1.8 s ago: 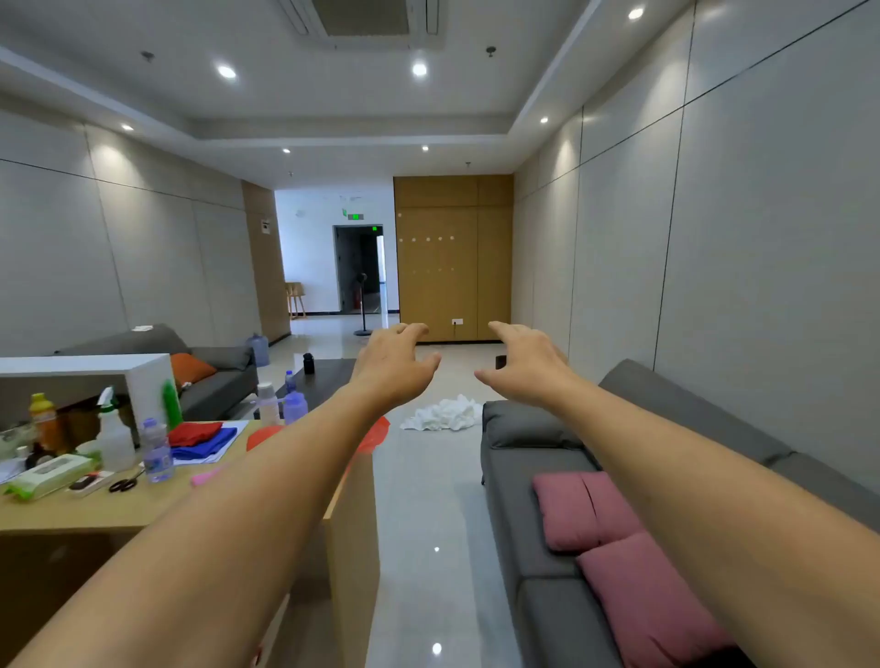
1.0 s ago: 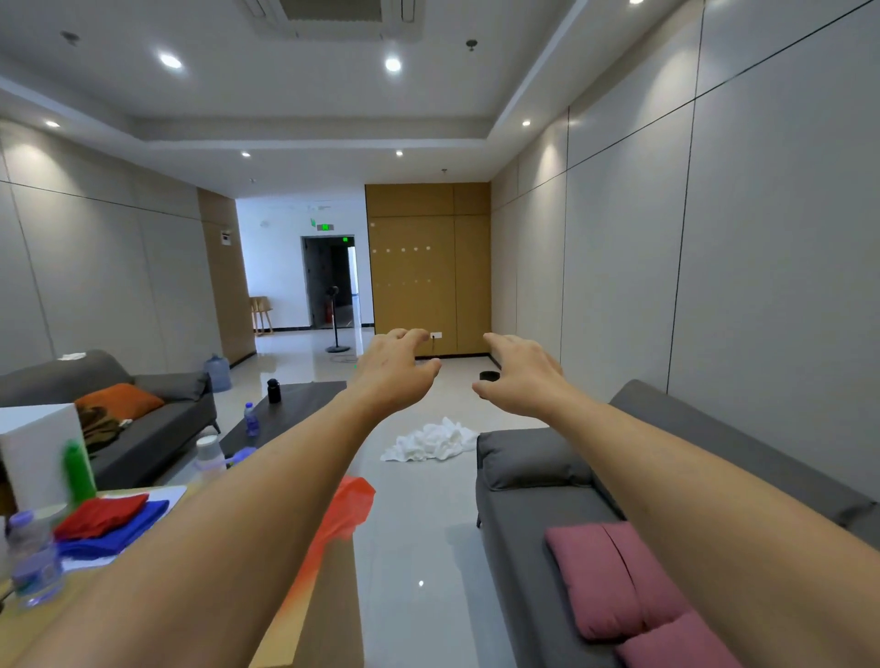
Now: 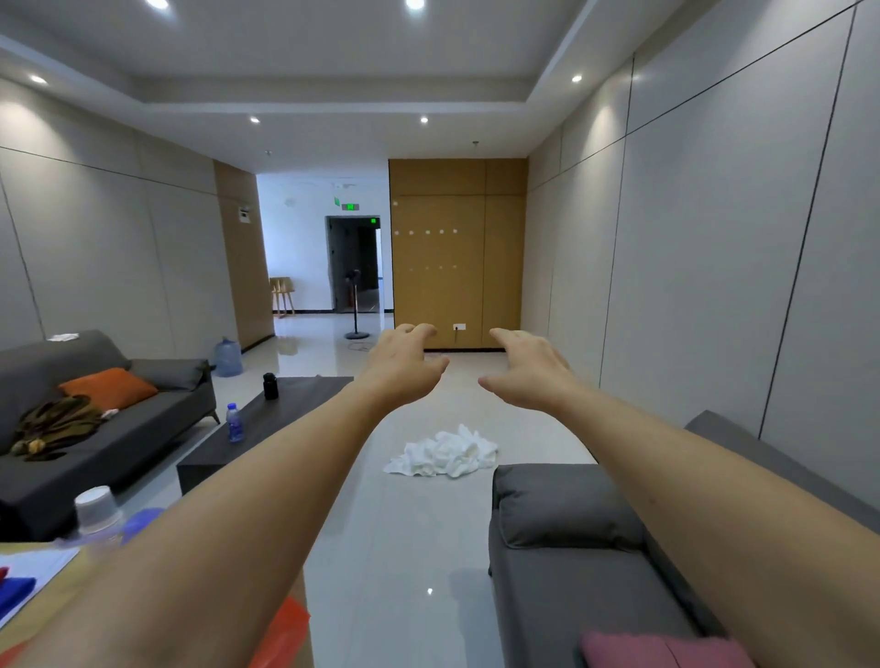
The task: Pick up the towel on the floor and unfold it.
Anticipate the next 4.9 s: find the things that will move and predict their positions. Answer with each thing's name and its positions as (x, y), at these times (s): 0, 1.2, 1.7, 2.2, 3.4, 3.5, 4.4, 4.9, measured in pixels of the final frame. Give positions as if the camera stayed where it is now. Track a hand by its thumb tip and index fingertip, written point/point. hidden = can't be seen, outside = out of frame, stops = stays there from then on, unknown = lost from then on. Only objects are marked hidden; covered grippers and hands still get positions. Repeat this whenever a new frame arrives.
left hand: (443, 353)/(432, 326) (407, 311)/(404, 300) (417, 298)/(411, 290) (428, 298)/(423, 292) (426, 289)/(423, 285) (428, 287)/(424, 284) (424, 346)/(421, 347) (422, 384)/(420, 387)
right hand: (483, 373)/(495, 324) (425, 319)/(433, 300) (431, 304)/(435, 291) (438, 303)/(442, 293) (435, 291)/(438, 284) (436, 289)/(439, 282) (437, 343)/(440, 342) (437, 383)/(442, 387)

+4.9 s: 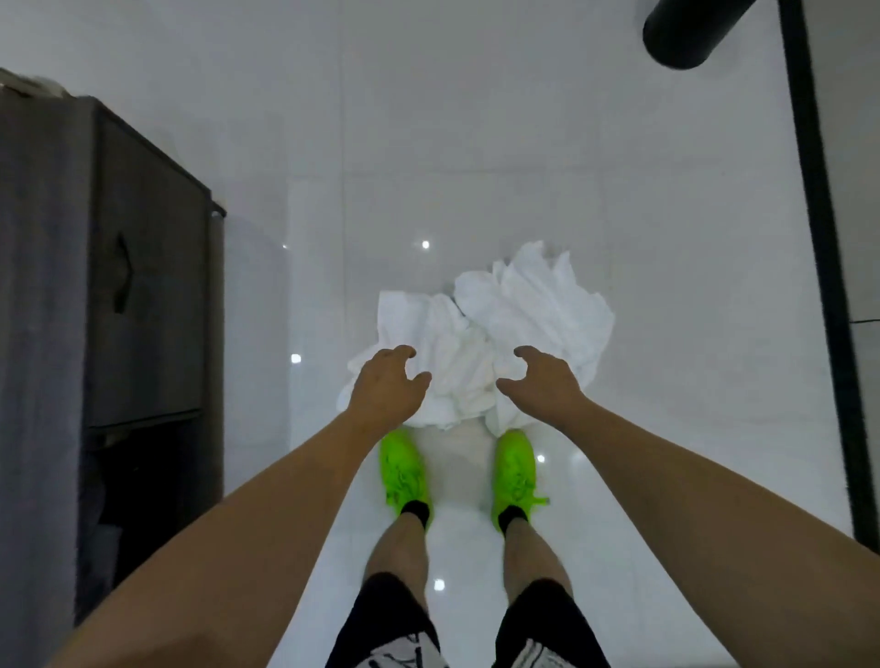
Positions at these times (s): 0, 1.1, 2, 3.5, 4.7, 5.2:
white towel: (506, 331) (506, 331) (516, 338) outside outside outside
left hand: (426, 372)/(411, 350) (497, 390)/(489, 389) (515, 353)/(514, 364) unknown
right hand: (500, 381)/(518, 349) (514, 391)/(530, 387) (551, 381)/(555, 378) unknown

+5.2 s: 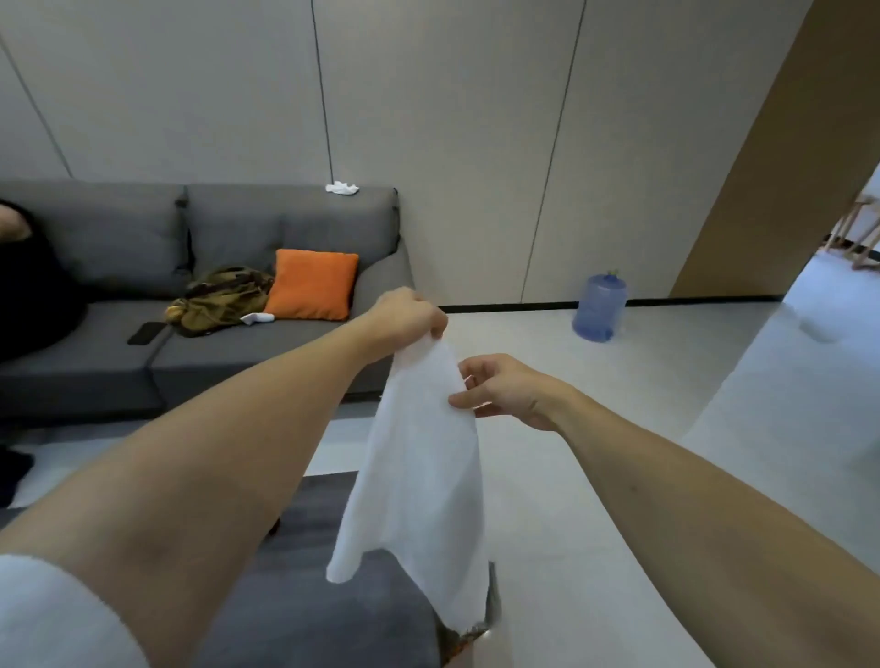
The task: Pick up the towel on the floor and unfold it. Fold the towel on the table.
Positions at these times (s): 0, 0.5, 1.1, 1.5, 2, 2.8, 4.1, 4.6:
white towel: (419, 475) (303, 433) (204, 521) (178, 578) (261, 613) (386, 644) outside (253, 595)
left hand: (443, 330)/(432, 336) (233, 348)/(232, 363) outside (84, 538)/(84, 518) (70, 504)/outside outside outside outside
right hand: (450, 406)/(449, 392) (303, 414)/(291, 401) (244, 455)/(229, 443) (132, 502)/(96, 486) (98, 521)/(141, 533) (397, 568)/(370, 556) outside (319, 518)/(308, 513)

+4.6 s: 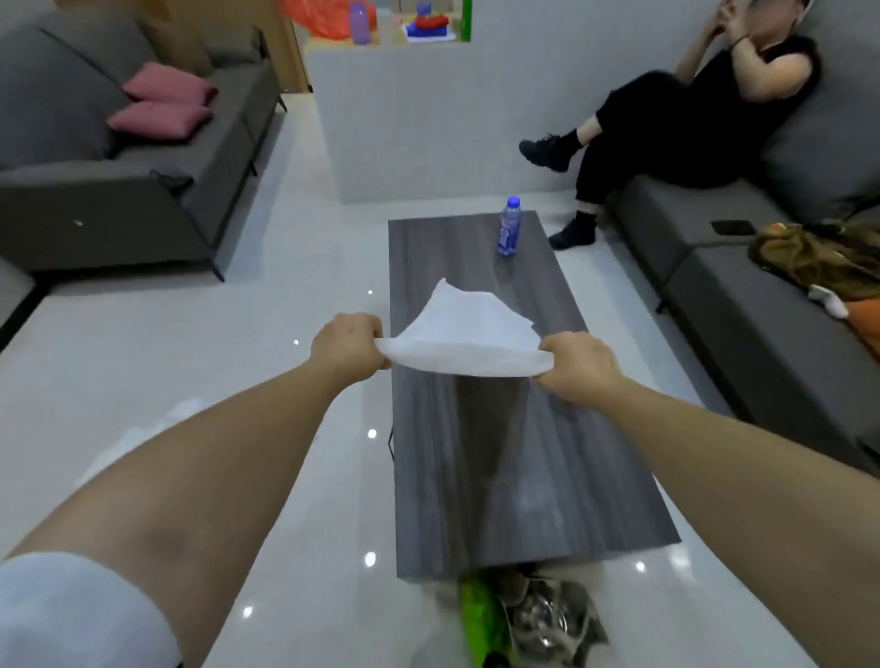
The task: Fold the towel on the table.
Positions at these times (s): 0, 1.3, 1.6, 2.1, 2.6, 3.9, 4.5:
white towel: (465, 337) (478, 438) (479, 424) (477, 427) (475, 430) (476, 431) (473, 446)
left hand: (388, 363)/(380, 350) (406, 391)/(401, 396) (417, 366)/(417, 372) (421, 358)/(419, 366) (422, 362)/(420, 364) (452, 522)/(456, 509) (447, 496)/(456, 483)
right hand: (535, 376)/(539, 367) (556, 404)/(562, 413) (556, 385)/(552, 381) (543, 373)/(543, 376) (533, 382)/(532, 370) (488, 534)/(481, 511) (484, 500)/(477, 482)

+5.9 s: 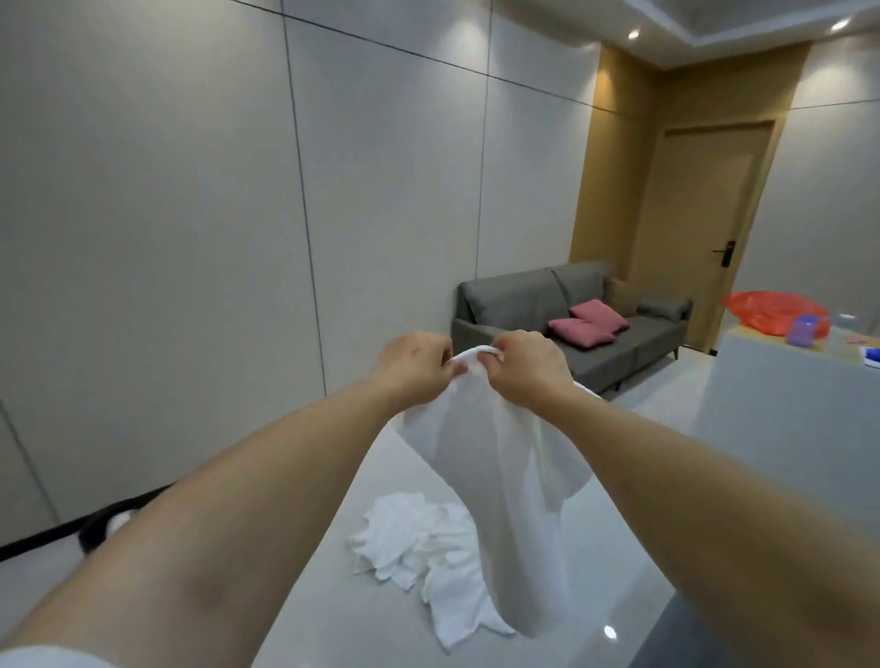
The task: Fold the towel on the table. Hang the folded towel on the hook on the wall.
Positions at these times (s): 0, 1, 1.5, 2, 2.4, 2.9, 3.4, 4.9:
white towel: (502, 468) outside outside hidden hidden hidden hidden hidden
left hand: (463, 359)/(442, 366) outside unknown
right hand: (486, 350)/(496, 363) outside unknown

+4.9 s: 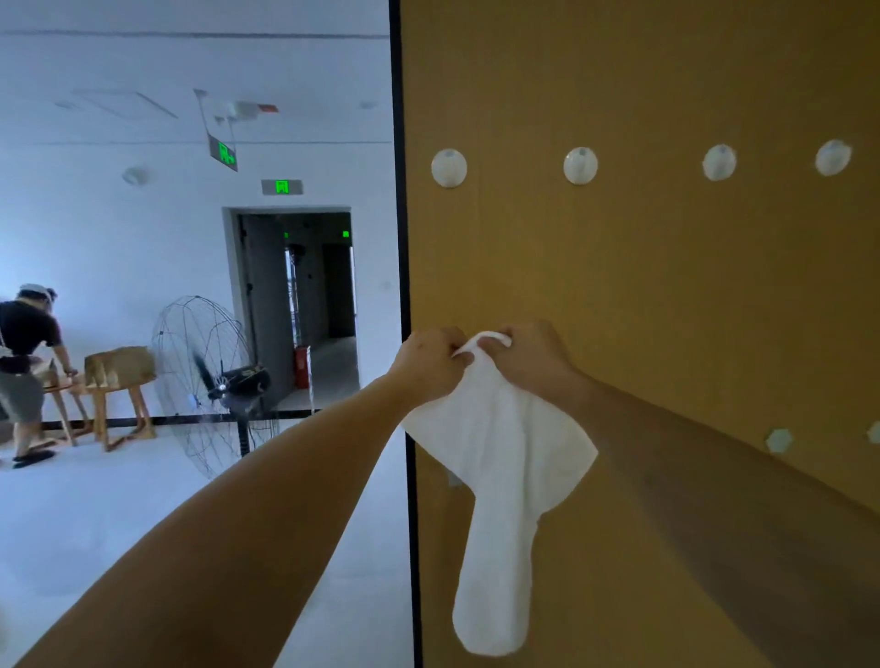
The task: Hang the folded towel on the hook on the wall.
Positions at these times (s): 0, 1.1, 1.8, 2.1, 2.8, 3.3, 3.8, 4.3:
white towel: (498, 468) (474, 332) (465, 305) (458, 307) (459, 308) (461, 306) (450, 328) (460, 329)
left hand: (467, 346)/(465, 355) (441, 183)/(427, 201) (429, 151)/(438, 153) (433, 160)/(445, 155) (428, 163)/(443, 153) (443, 170)/(444, 178) (433, 175)/(437, 183) (441, 178)/(446, 194)
right hand: (483, 337)/(491, 351) (480, 191)/(506, 202) (468, 162)/(481, 166) (461, 165)/(452, 160) (468, 166)/(468, 189) (469, 176)/(464, 178) (467, 189)/(467, 206) (464, 179)/(462, 198)

